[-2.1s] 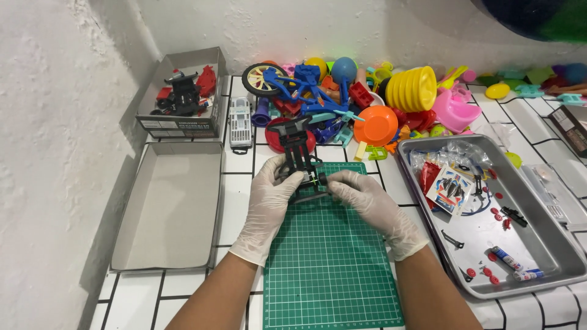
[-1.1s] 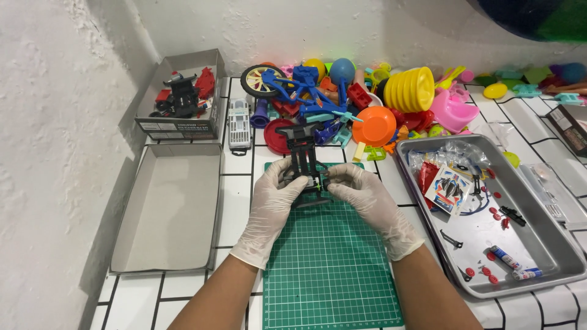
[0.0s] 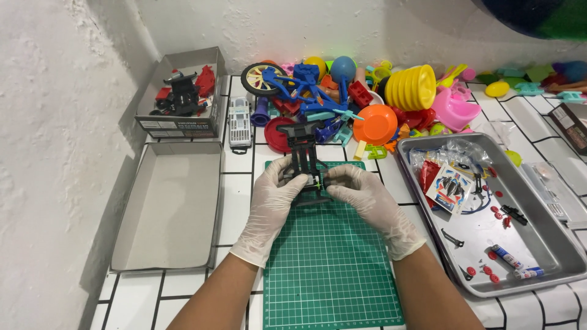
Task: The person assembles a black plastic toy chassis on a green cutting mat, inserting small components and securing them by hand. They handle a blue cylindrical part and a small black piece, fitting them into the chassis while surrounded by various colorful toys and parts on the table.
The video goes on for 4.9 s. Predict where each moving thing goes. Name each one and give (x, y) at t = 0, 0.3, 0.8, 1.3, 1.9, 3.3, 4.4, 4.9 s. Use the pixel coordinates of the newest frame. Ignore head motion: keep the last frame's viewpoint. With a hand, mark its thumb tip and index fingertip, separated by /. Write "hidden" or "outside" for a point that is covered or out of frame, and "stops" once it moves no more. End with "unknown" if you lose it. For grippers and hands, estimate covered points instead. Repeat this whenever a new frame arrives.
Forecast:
black toy car chassis: (305, 163) (305, 164) (305, 165) (311, 167) (322, 176) (323, 199) stops
colorful sticker sheet: (450, 189) (450, 189) (450, 189) (450, 189) (450, 189) (450, 189) hidden (525, 161)
left hand: (313, 174)/(302, 155) (313, 173)/(302, 155) (313, 175)/(302, 157) (321, 181)/(308, 157) (330, 192)/(321, 167) (329, 210)/(323, 196) stops
right hand: (322, 191)/(322, 176) (331, 179)/(325, 186) (336, 172)/(324, 179) (341, 166)/(332, 160) (328, 181)/(333, 153) (528, 209)/(511, 214) (487, 163)/(477, 161) (547, 148)/(521, 155)

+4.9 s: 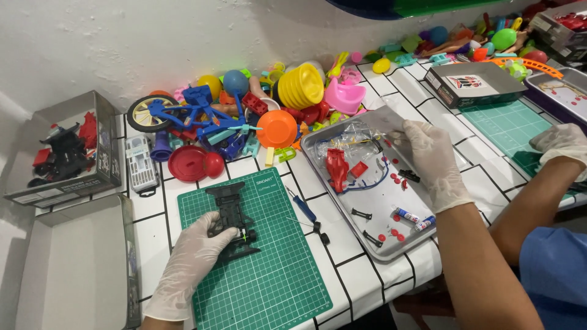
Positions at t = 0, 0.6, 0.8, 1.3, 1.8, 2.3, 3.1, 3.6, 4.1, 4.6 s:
colorful sticker sheet: (396, 136) (391, 185) (389, 196) (393, 184) (393, 184) (392, 183) (422, 185) (407, 193) stops
left hand: (235, 229)/(232, 218) (236, 229)/(233, 217) (237, 229)/(234, 216) (237, 229)/(234, 217) (238, 227)/(230, 215) (238, 226)/(229, 215) (238, 226)/(227, 213) (238, 227)/(231, 216) (227, 225)/(224, 212) (223, 230)/(225, 217)
right hand: (405, 122)/(391, 132) (392, 185)/(396, 184) (391, 209)/(395, 193) (398, 210)/(380, 201) (424, 217)/(419, 201) (392, 193)/(415, 165) (430, 175)/(413, 178) (400, 172)/(391, 172) (378, 159)/(378, 139) (379, 153)/(376, 140)

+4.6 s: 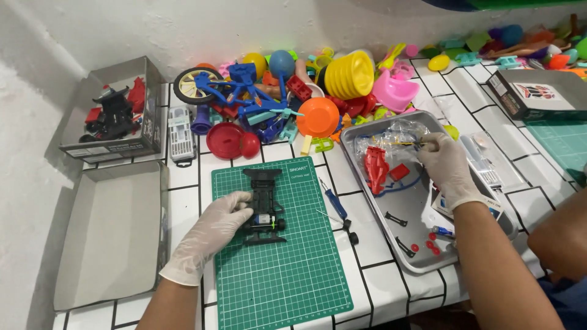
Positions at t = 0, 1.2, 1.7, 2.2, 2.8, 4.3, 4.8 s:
black toy car chassis: (263, 206) (252, 202) stops
clear plastic bag with yellow and blue sprues: (401, 139) (408, 139) (389, 135) (402, 141) (410, 147) (426, 117) (432, 55)
left hand: (252, 212)/(254, 198) (242, 207)/(247, 195) (237, 205)/(244, 192) stops
right hand: (422, 157)/(420, 142) (435, 123)/(441, 111) (390, 128)/(386, 120) (388, 144)/(391, 143) (452, 150)/(447, 148) (429, 129)/(426, 126) (437, 71)/(442, 64)

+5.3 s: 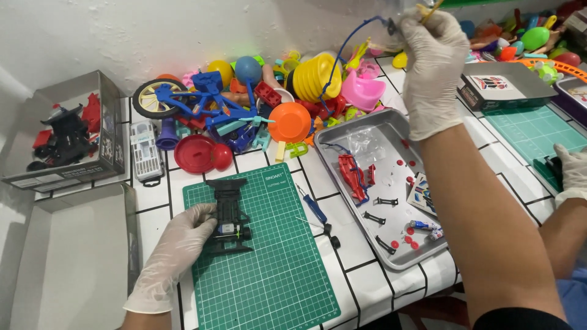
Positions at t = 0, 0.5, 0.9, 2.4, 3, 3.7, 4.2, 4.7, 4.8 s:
clear plastic bag with yellow and blue sprues: (408, 20) (313, 84) (297, 73) (279, 80) stops
curved blue plastic sprue: (341, 149) (341, 149) (341, 149) (357, 152) (375, 130) hidden hidden hidden hidden
right hand: (405, 19)/(411, 12) (321, 96)/(319, 79) (308, 85)/(311, 74) (355, 148)/(356, 143) (351, 88)/(353, 87) (311, 59)/(310, 53) (357, 161)/(352, 160) (348, 139)/(350, 147) (351, 102)/(345, 102)

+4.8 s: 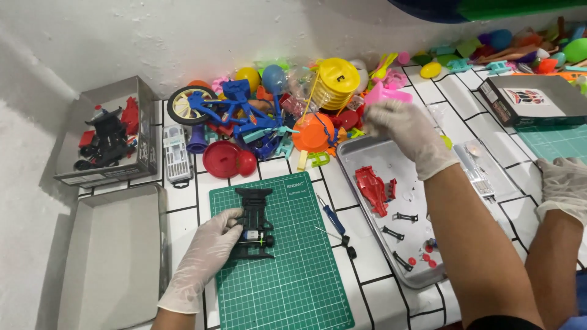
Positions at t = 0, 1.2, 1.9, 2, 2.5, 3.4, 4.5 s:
colorful sticker sheet: (471, 226) (452, 210) (484, 167) (488, 154) (397, 172) stops
small flat black plastic piece: hidden hidden (454, 195) (454, 195) (454, 195) (447, 214) (368, 201)
right hand: (377, 115)/(372, 114) (438, 214)/(447, 189) (496, 170)/(495, 164) (505, 157)/(507, 155) (456, 180)/(446, 175) (454, 226)/(455, 223) (375, 213)/(374, 201)

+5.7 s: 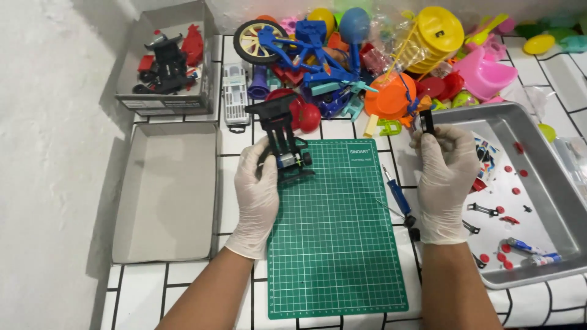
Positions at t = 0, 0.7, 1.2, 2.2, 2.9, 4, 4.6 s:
black toy car chassis: (282, 139) (303, 151) (304, 152) (261, 144) (274, 152) (299, 180) (300, 180)
small flat black plastic piece: (427, 123) (375, 143) (362, 148) (329, 197) stops
blue and white battery: (520, 246) (520, 246) (520, 246) (520, 246) (515, 247) (545, 222) (530, 237)
left hand: (272, 156)/(270, 139) (292, 164)/(292, 146) (293, 164)/(294, 145) (255, 152)/(254, 137) (267, 157)/(268, 148) (283, 172)/(290, 165) (284, 172)/(292, 166)
right hand: (425, 134)/(435, 128) (375, 154)/(386, 144) (365, 158)/(372, 149) (353, 175)/(349, 164) (544, 254)/(526, 254) (550, 231)/(550, 228) (532, 259)/(544, 232)

